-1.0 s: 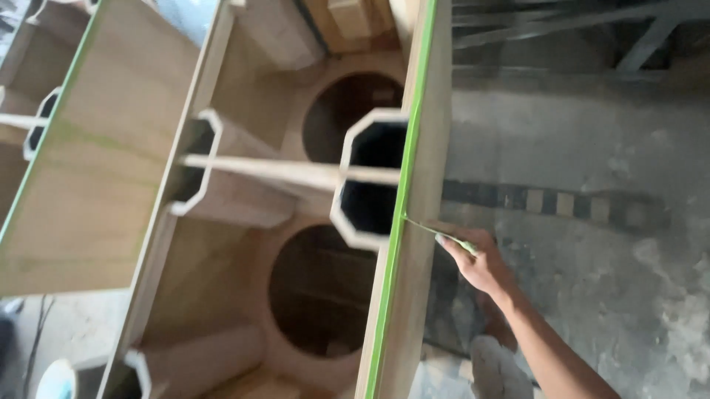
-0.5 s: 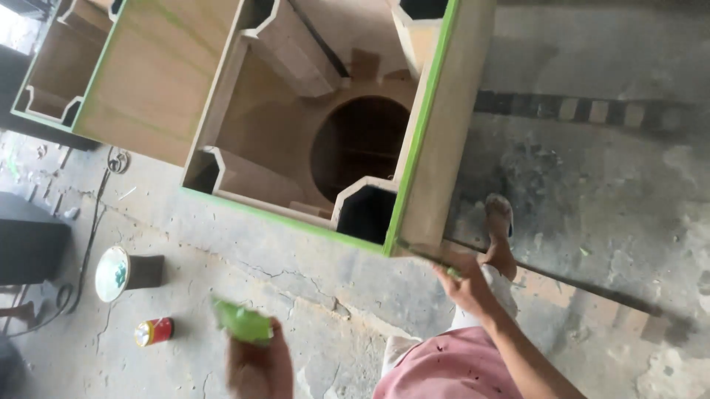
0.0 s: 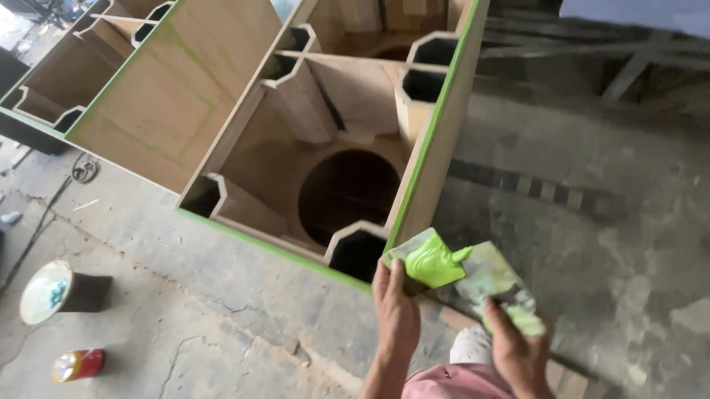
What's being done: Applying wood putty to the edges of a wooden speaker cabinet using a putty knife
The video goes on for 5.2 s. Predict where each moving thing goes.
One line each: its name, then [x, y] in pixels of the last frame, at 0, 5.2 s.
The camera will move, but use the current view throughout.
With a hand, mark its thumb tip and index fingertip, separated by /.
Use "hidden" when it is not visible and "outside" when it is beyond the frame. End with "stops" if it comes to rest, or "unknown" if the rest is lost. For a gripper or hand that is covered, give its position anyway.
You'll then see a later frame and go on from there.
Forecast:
metal scraper with putty-crusted grip: [496, 286] [225, 359]
scraper loaded with green putty: [427, 260] outside
left hand: [402, 273]/[402, 256] [222, 397]/[217, 378]
right hand: [491, 305]/[486, 303] [376, 334]/[368, 317]

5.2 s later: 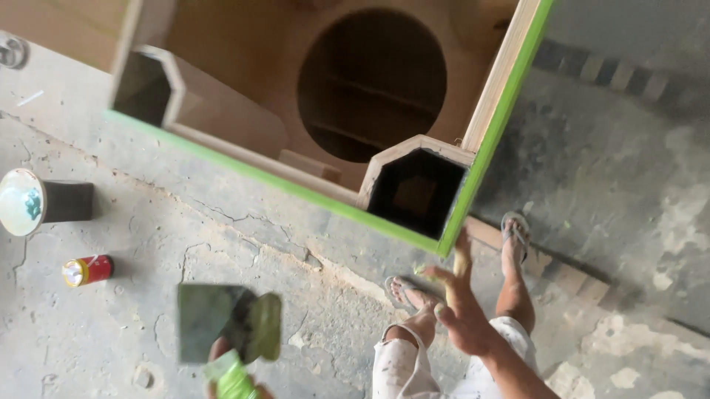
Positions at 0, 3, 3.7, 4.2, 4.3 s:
metal scraper with putty-crusted grip: [225, 323] [485, 227] outside outside outside
scraper loaded with green putty: [232, 377] [162, 347] outside outside outside
left hand: [229, 374]/[219, 343] [165, 321]/[166, 307] [682, 122]/[703, 113] outside outside
right hand: [439, 309]/[420, 276] [506, 247]/[509, 200] outside outside outside

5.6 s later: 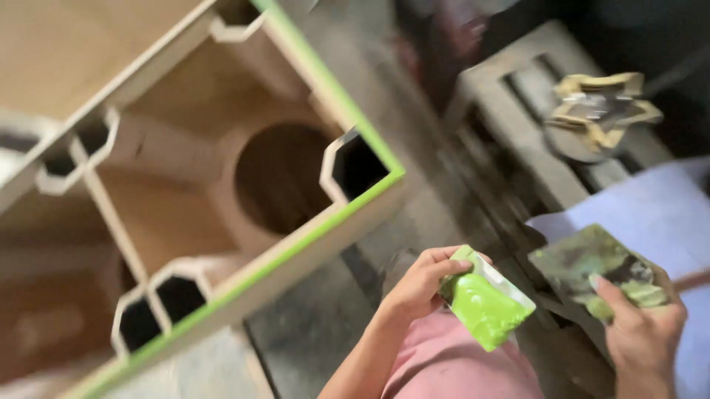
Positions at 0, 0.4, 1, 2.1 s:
metal scraper with putty-crusted grip: [593, 272] [458, 205] [287, 113] [262, 125]
scraper loaded with green putty: [486, 299] [403, 273] [336, 147] [300, 85]
left hand: [472, 267]/[488, 264] [377, 252]/[405, 240] [296, 151]/[300, 132] [300, 102]/[290, 125]
right hand: [597, 277]/[623, 262] [465, 208]/[476, 179] [381, 107]/[337, 97] outside

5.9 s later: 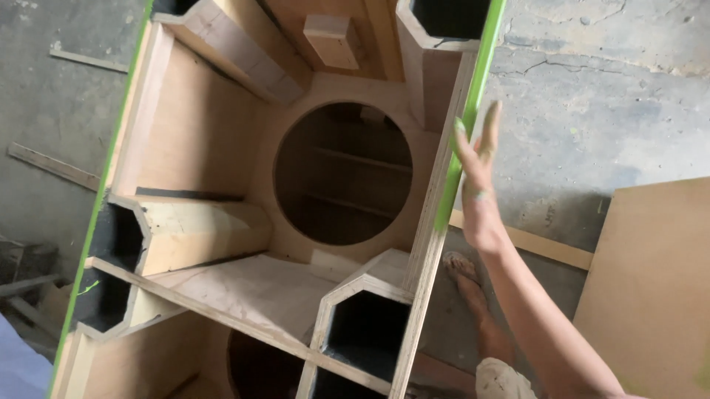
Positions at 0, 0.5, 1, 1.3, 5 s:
right hand: [486, 193]/[453, 131] [504, 174]/[476, 128] [429, 349]/[410, 304] outside outside

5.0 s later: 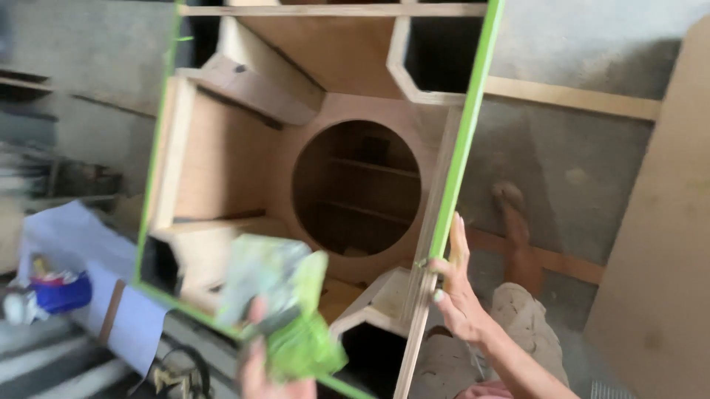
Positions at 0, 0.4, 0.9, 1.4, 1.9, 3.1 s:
metal scraper with putty-crusted grip: [270, 280] [363, 267] [303, 330] [222, 323] [209, 321] [214, 367]
scraper loaded with green putty: [300, 345] [402, 350] [352, 393] [241, 396] [221, 394] outside
left hand: [270, 329]/[272, 295] [356, 335]/[354, 290] outside/[299, 360] [199, 386]/[210, 340] [180, 385]/[194, 337] outside/[193, 384]
right hand: [439, 289]/[422, 268] outside/[439, 355] [513, 350]/[461, 302] [463, 286]/[444, 243] outside/[396, 384] [435, 385]/[414, 335]

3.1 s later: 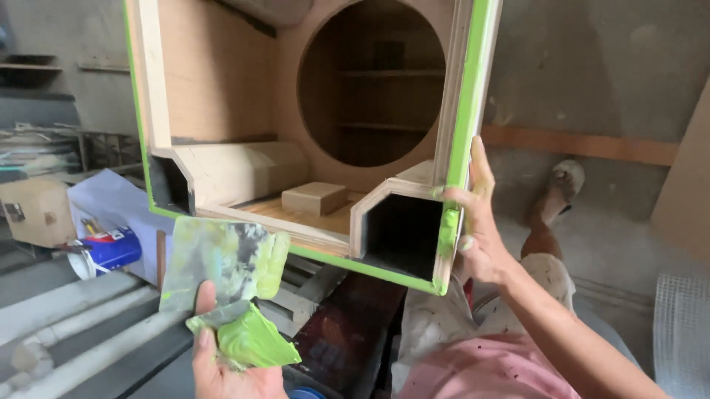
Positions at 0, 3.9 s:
metal scraper with putty-crusted grip: [222, 264] [235, 231]
scraper loaded with green putty: [247, 336] [296, 241]
left hand: [200, 328]/[205, 283] [318, 249]/[302, 230]
right hand: [471, 242]/[440, 197] outside

